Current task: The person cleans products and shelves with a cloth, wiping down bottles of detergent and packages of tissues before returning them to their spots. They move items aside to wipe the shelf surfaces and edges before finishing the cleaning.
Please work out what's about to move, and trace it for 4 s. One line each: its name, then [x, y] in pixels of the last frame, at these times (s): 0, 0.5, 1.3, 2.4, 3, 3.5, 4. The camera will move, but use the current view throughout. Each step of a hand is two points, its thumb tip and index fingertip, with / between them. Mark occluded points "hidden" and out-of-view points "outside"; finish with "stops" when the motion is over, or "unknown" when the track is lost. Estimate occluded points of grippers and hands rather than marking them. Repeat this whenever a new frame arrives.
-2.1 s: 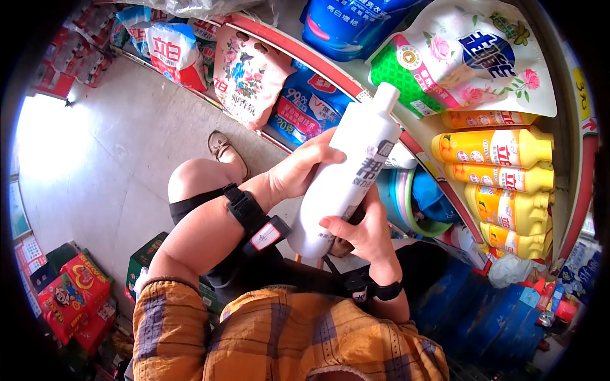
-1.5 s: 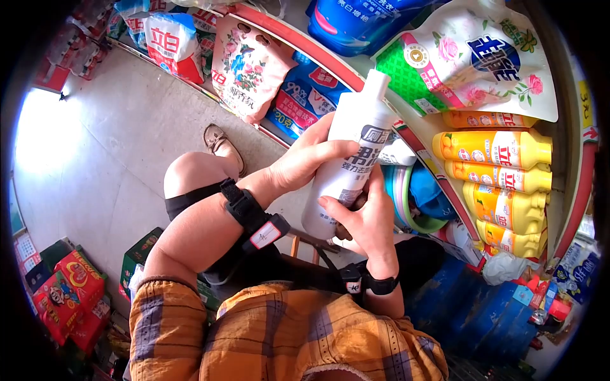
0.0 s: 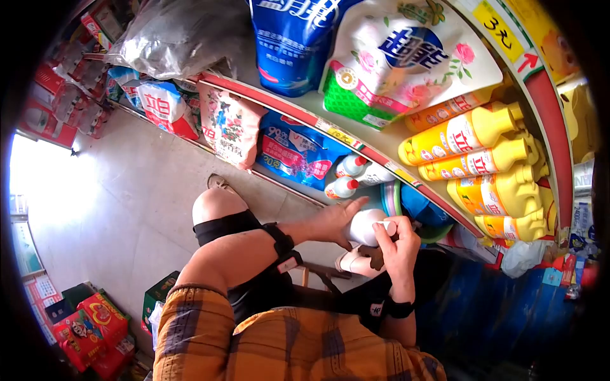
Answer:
white cleaner bottle: [368, 228] [379, 209] [374, 198] stops
brown cloth: [374, 256] [391, 234] [389, 219] [388, 216] [392, 218] [387, 217] [391, 211]
left hand: [351, 246]/[364, 195] [311, 239]/[323, 215] [302, 224]/[305, 201] [292, 259]/[284, 243] [295, 261]/[287, 247] stops
right hand: [376, 223]/[386, 221] [393, 208]/[402, 203] [386, 197]/[393, 182] [383, 196]/[383, 181] [384, 198]/[388, 185] [384, 196]/[388, 185] [393, 188]/[398, 175]

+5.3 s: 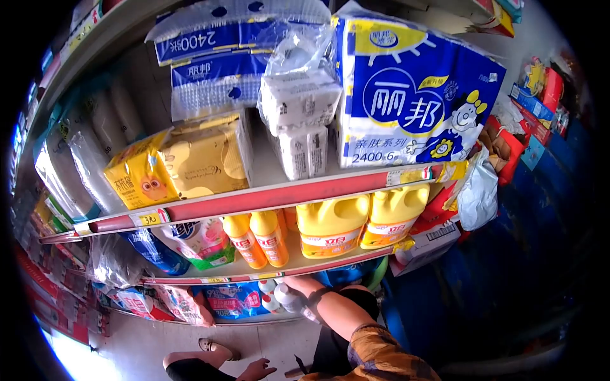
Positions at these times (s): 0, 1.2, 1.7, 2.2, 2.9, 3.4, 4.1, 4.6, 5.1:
brown cloth: hidden [326, 309] [498, 118] [364, 103] [387, 123] [408, 120] [450, 149] [385, 35] [369, 132]
left hand: [277, 367]/[267, 360] [282, 330]/[281, 309] [253, 247]/[241, 215] [287, 207]/[295, 182] [291, 206]/[300, 180] [294, 205]/[301, 177] stops
right hand: [278, 266]/[281, 264] [319, 293]/[307, 284] [508, 112]/[519, 95] [367, 135]/[340, 112] [376, 152]/[380, 136] [380, 145]/[393, 120] [426, 163]/[437, 138] [376, 68]/[378, 50] [366, 158]/[367, 148]

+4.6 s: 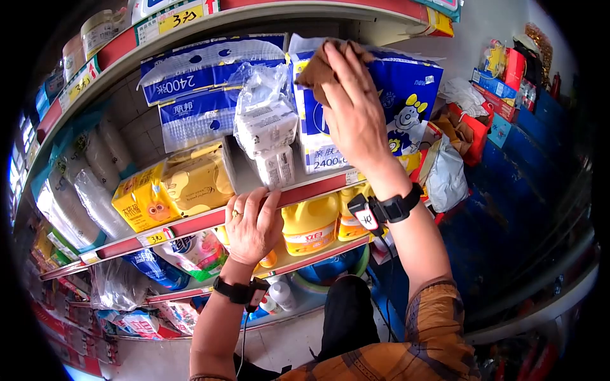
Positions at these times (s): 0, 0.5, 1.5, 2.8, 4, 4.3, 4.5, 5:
brown cloth: [327, 69] [326, 144] [343, 83] [230, 232] [190, 322] [190, 306] [193, 336] [196, 333]
yellow tissue pack with cartoon face: [146, 198] [146, 198] [153, 198] [150, 197] [196, 308] [223, 300] [217, 302] [203, 305]
left hand: [274, 209]/[276, 188] [275, 209]/[276, 188] [137, 188]/[129, 179] [140, 205]/[128, 184] [212, 326]/[162, 308] [219, 327]/[180, 303] [222, 331]/[181, 305] [207, 322]/[169, 303]
right hand: [322, 97]/[322, 82] [326, 165]/[326, 157] [341, 105]/[339, 97] [247, 239]/[218, 232] [212, 317]/[188, 308] [210, 334]/[185, 326] [202, 335]/[181, 324] [205, 342]/[190, 328]

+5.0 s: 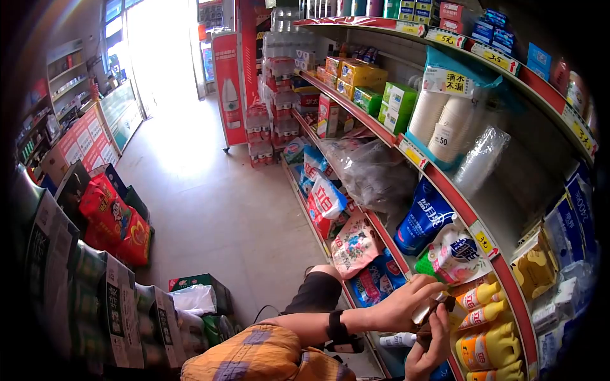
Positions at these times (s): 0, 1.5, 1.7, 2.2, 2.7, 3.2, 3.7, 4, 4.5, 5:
brown cloth: [432, 320] [443, 333] [442, 333] [443, 336] [445, 333] [473, 342] [422, 331] [450, 333] [406, 340] [447, 343]
yellow tissue pack with cartoon face: [440, 307] [436, 307] [439, 305] [439, 302] [438, 306] [438, 313] [446, 328] [432, 321] [440, 330] [433, 315]
left hand: [427, 316]/[445, 281] [427, 323]/[445, 281] [427, 322]/[444, 281] [427, 319]/[442, 276] [425, 322]/[440, 276] [418, 335]/[434, 277] [425, 333]/[442, 302] [414, 335]/[437, 295] [419, 333]/[439, 303] [420, 330]/[431, 285]
right hand: [425, 330]/[434, 312] [444, 330]/[450, 313] [446, 332]/[451, 316] [446, 334]/[451, 320] [451, 333]/[454, 320] [474, 347]/[488, 333] [422, 329]/[436, 312] [451, 339]/[466, 319] [407, 340]/[418, 322] [446, 347]/[459, 329]

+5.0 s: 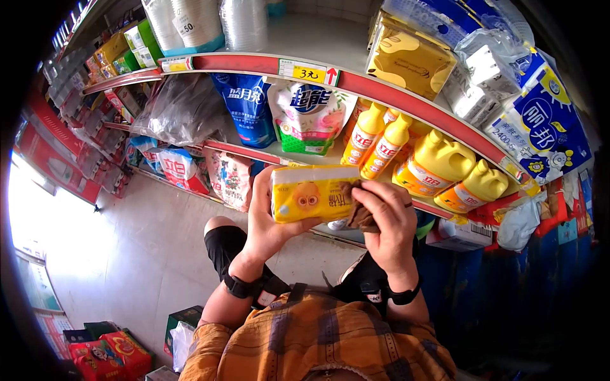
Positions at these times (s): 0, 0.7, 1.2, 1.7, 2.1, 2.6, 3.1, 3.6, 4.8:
brown cloth: [362, 211] [348, 211] [356, 200] [380, 221] [388, 220] [375, 219] [374, 221] [380, 220] [435, 171]
yellow tissue pack with cartoon face: [315, 194] [329, 194] [315, 175] [298, 14] [318, 26] [317, 27] [324, 30] stops
left hand: [317, 218]/[283, 166] [327, 224]/[309, 170] [310, 206]/[282, 152] [291, 37]/outside [302, 38]/[282, 6] [291, 35]/[285, 15] [277, 39]/[265, 9] [288, 46]/[273, 29] [307, 68]/[294, 53]
right hand: [368, 213]/[360, 188] [353, 210]/[346, 185] [361, 205]/[354, 184] [389, 219]/[383, 199] [397, 223]/[394, 205] [387, 220]/[381, 203] [386, 225]/[379, 207] [389, 214]/[388, 197] [425, 175]/[439, 159]

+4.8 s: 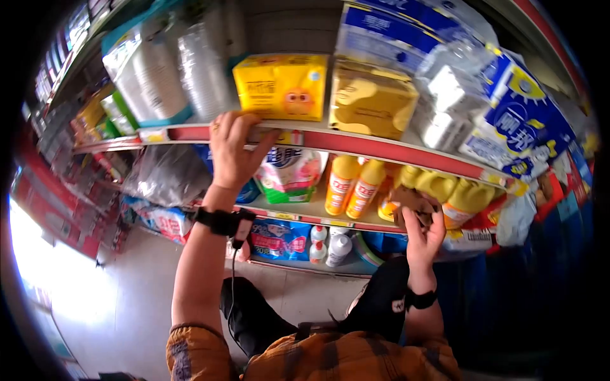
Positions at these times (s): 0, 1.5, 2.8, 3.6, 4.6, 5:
brown cloth: [414, 206] [450, 174] [294, 200] [191, 147] [207, 141] [226, 143]
left hand: [273, 130]/[258, 118] [267, 126]/[256, 117] [310, 211]/[296, 172] [196, 149]/[193, 133] [208, 158]/[210, 135] [225, 161]/[228, 135]
right hand: [404, 212]/[416, 193] [447, 183]/[455, 162] [308, 215]/[298, 193] [303, 151]/[294, 134] [302, 145]/[293, 135] [301, 144]/[293, 134]

